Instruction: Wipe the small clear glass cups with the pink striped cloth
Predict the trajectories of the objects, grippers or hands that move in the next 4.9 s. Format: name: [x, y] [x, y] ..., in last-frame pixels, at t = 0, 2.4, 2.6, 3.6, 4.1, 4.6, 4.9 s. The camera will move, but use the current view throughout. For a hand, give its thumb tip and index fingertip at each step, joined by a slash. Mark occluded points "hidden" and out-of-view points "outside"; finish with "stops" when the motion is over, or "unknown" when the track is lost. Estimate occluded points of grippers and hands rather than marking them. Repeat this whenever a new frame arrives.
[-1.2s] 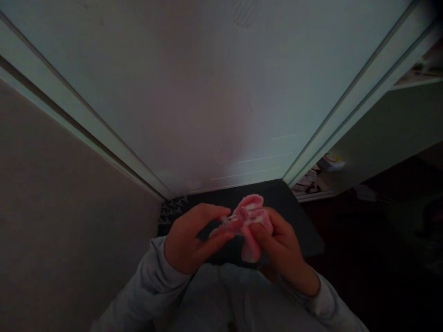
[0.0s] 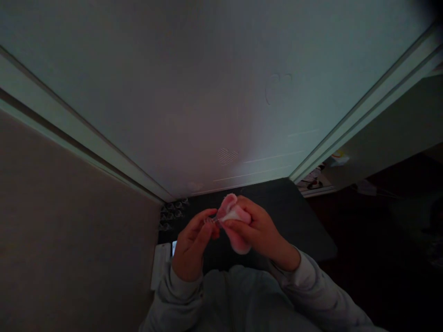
small clear stemmed glass: [217, 221] [257, 203] [270, 193] [228, 238] stops
pink and white striped cloth: [235, 219] [263, 217] [276, 206] [247, 235] [248, 238] [247, 232] [246, 237]
right hand: [223, 219]/[227, 222] [264, 199]/[265, 204] [277, 190]/[277, 195] [234, 240]/[238, 240] [235, 242]/[237, 246] [238, 238]/[233, 240] [239, 244]/[240, 251]

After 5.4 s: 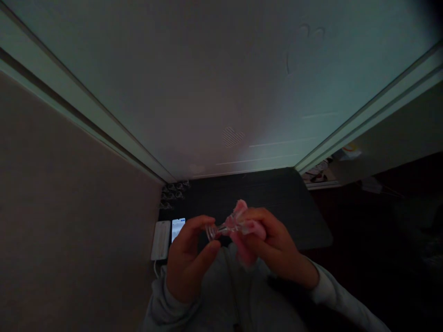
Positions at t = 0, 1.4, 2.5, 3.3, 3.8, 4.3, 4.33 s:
small clear stemmed glass: [224, 229] [230, 229] [233, 241] stops
pink and white striped cloth: [246, 231] [239, 212] [240, 230] [243, 231] [242, 219] [244, 229] [243, 229]
left hand: [218, 236]/[213, 221] [227, 243]/[223, 238] [237, 249]/[235, 243] [242, 254]/[242, 249] [236, 248]/[241, 241] stops
right hand: [239, 230]/[234, 228] [241, 215]/[227, 202] [247, 209]/[231, 221] [247, 207]/[236, 226] [234, 215]/[234, 218] [249, 206]/[237, 221] [249, 205]/[238, 220]

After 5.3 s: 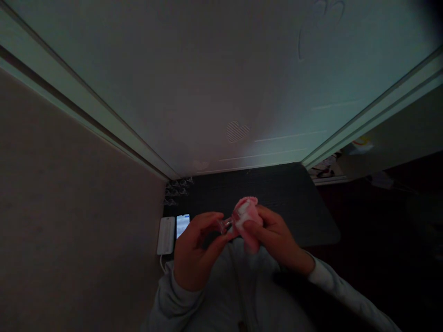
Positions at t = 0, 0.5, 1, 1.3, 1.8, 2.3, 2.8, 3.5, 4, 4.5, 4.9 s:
pink and white striped cloth: [247, 219] [247, 221] [244, 219] [245, 224] [250, 221] [248, 221] [245, 222] [253, 233] [254, 227] [251, 225] [248, 225]
left hand: [228, 234]/[221, 217] [227, 236]/[220, 219] [220, 224]/[222, 229] [213, 219]/[226, 245] [233, 237]/[226, 219] [226, 230]/[223, 226] [209, 212]/[227, 239] [229, 234]/[228, 219] [229, 231]/[225, 224] [221, 223]/[223, 240] [216, 209]/[221, 246]
right hand: [240, 223]/[234, 221] [239, 226]/[237, 224] [237, 225]/[235, 228] [238, 226]/[239, 233] [247, 209]/[243, 221] [239, 223]/[237, 224] [236, 227]/[236, 231] [241, 217]/[242, 222] [243, 223]/[243, 228] [240, 224]/[246, 236] [236, 226]/[243, 236]

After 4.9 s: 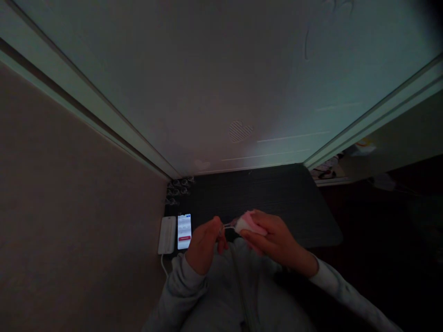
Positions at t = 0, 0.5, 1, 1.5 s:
small clear stemmed glass: [230, 225] [237, 219] [235, 223] [233, 224]
left hand: [219, 211]/[224, 247] [230, 232]/[232, 217] [228, 232]/[227, 221] [224, 225]/[225, 234]
right hand: [239, 228]/[245, 237] [245, 218]/[249, 223] [245, 222]/[246, 227] [241, 226]/[242, 231]

